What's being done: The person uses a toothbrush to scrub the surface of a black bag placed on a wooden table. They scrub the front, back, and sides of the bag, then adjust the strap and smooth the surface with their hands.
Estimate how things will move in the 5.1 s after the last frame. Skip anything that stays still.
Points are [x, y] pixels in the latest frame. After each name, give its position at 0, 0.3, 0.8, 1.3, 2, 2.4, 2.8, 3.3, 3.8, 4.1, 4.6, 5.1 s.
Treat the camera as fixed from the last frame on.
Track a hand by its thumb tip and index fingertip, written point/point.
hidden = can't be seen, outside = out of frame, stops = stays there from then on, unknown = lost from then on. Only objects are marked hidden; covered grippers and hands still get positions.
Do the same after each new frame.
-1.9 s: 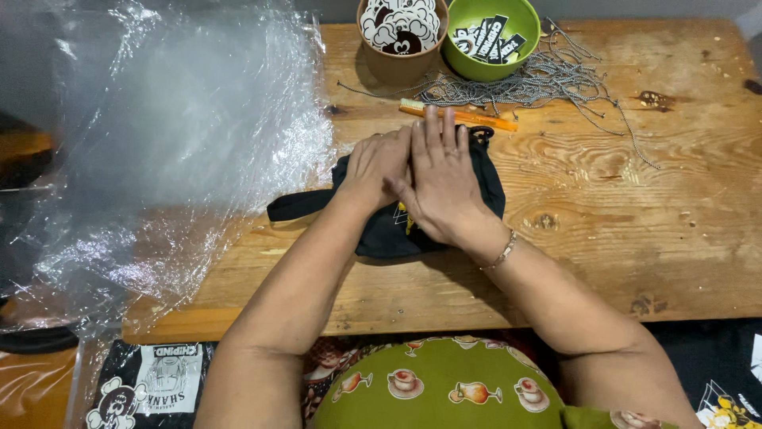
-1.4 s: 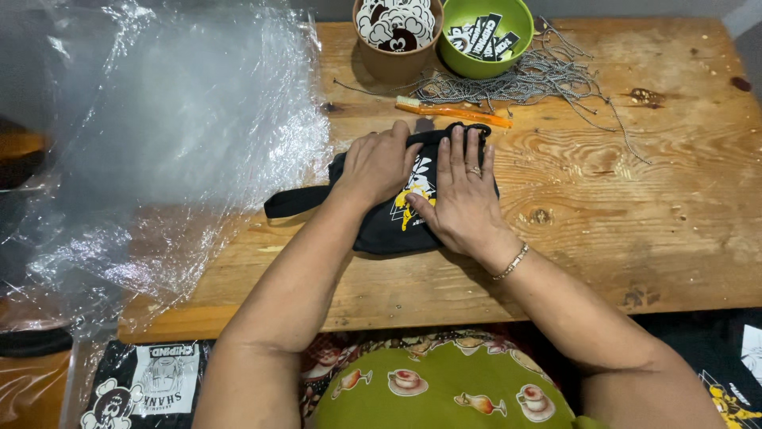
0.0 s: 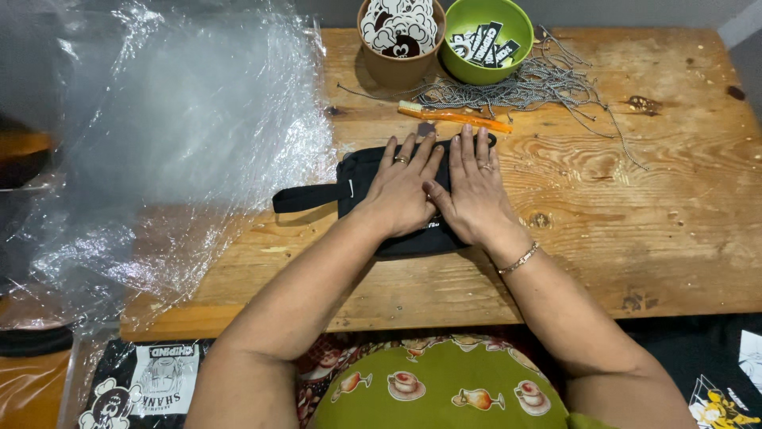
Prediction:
black printed pouch with strap: [417, 203] [426, 209] [434, 210] [435, 210] stops
left hand: [436, 198]/[441, 149] [453, 209]/[451, 157] [460, 212]/[449, 162] [464, 214]/[456, 165] [470, 214]/[451, 167] [470, 214]/[450, 166] [468, 210]/[448, 163] [466, 212]/[448, 166] [443, 190]/[434, 152] [446, 185]/[430, 143] [452, 200]/[453, 157] [450, 204]/[453, 154]
right hand: [422, 186]/[454, 142] [460, 156]/[470, 140] [465, 158]/[470, 138] [462, 145]/[470, 159] [456, 147]/[474, 159] [469, 150]/[481, 153] [467, 148]/[475, 151] [451, 145]/[463, 139] [439, 151]/[453, 128] [439, 156]/[457, 127] [460, 149]/[462, 129] [477, 157]/[482, 145]

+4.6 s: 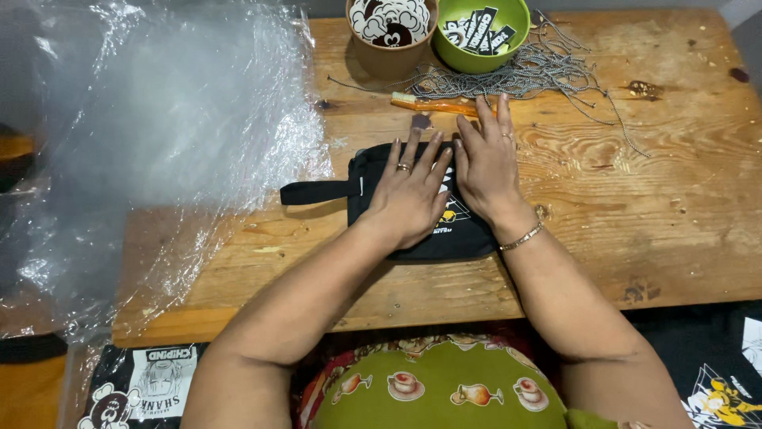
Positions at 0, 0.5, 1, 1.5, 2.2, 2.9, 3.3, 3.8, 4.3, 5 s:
black printed pouch with strap: [438, 205] [437, 205] [437, 208] [435, 210] [434, 209] [429, 204] [425, 207] [414, 212] [415, 216] [416, 220]
left hand: [449, 195]/[449, 150] [447, 198]/[449, 147] [450, 206]/[442, 144] [450, 207]/[443, 145] [450, 193]/[439, 150] [444, 189]/[432, 151] [443, 192]/[436, 142] [463, 162]/[442, 138] [464, 173]/[445, 135] [465, 168]/[449, 168]
right hand: [456, 142]/[457, 120] [474, 149]/[479, 136] [470, 149]/[476, 151] [455, 145]/[472, 155] [496, 160]/[494, 138] [489, 145]/[486, 134] [478, 146]/[478, 126] [464, 145]/[466, 124] [476, 158]/[473, 129] [472, 159]/[472, 141]

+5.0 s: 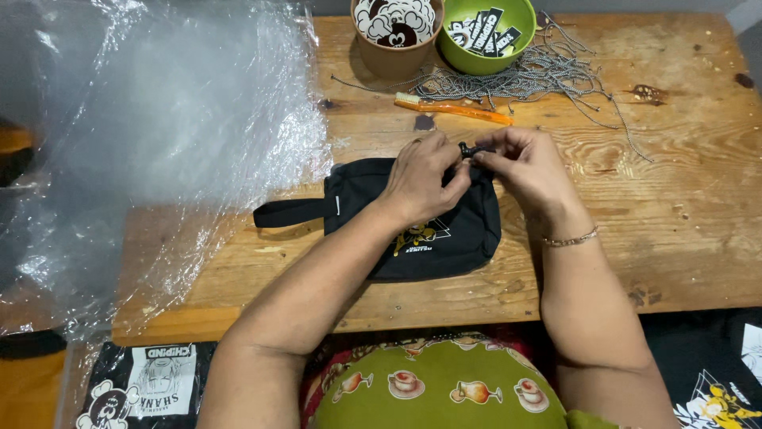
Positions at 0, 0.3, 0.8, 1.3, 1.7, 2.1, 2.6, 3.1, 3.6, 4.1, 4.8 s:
left hand: [468, 170]/[452, 170] [467, 178]/[463, 166] [464, 181]/[461, 169] [458, 177]/[454, 171] [451, 162]/[449, 169] [438, 150]/[437, 161] [445, 149]/[437, 158] [446, 144]/[436, 152] [446, 147]/[443, 149] [448, 150]/[452, 142] [448, 150]/[444, 151]
right hand: [475, 162]/[476, 143] [471, 155]/[468, 137] [472, 159]/[472, 141] [461, 160]/[464, 140] [460, 163]/[459, 143] [460, 165]/[460, 146] [452, 178]/[450, 153] [445, 168]/[446, 155] [442, 168]/[444, 153] [454, 165]/[447, 155] [454, 164]/[447, 155]

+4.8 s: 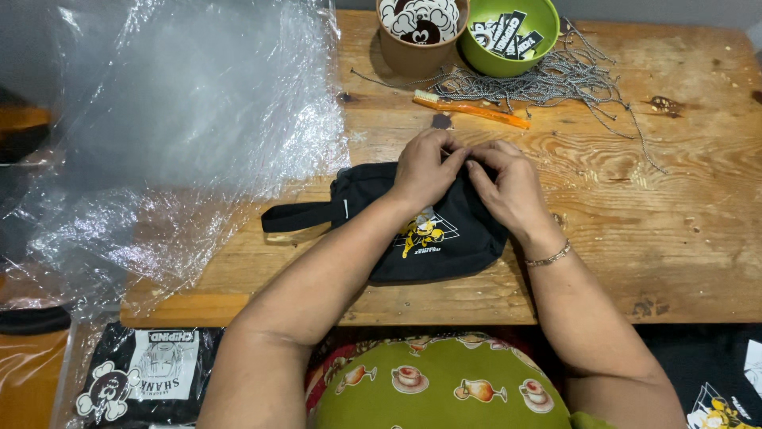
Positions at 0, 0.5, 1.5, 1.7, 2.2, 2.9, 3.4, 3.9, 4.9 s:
skull and crossbones tag: [423, 30] [423, 30] [420, 26] [420, 17] [474, 175] [454, 181] stops
grey tag string: hidden hidden hidden hidden hidden hidden [494, 79] [507, 86] [463, 87]
left hand: [464, 151]/[459, 151] [466, 150]/[467, 146] [469, 147]/[477, 144] [471, 148]/[473, 144] [424, 99]/[471, 151] [466, 166]/[457, 163] [468, 162]/[460, 161] stops
right hand: [470, 164]/[464, 156] [473, 155]/[471, 144] [432, 19]/[456, 10] outside [499, 149]/[495, 157] [485, 105]/[482, 93] [504, 83]/[512, 90] [530, 108]/[527, 100] [478, 103]/[462, 94]

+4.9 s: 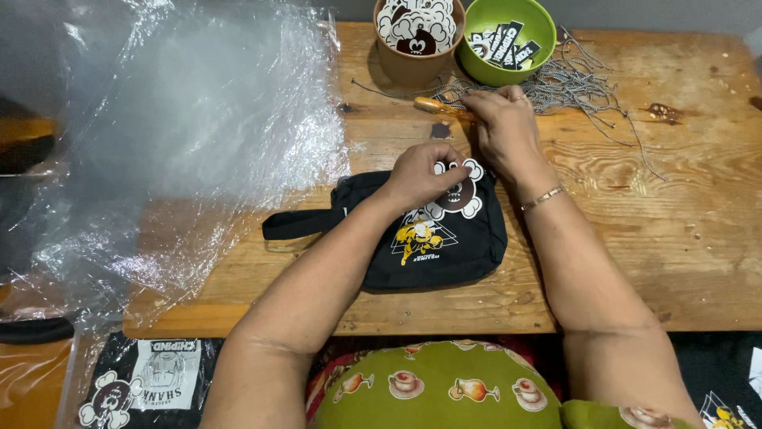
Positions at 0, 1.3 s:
grey tag string: [462, 98] [514, 98]
right hand: [477, 113]/[462, 104] [497, 89]/[503, 98]

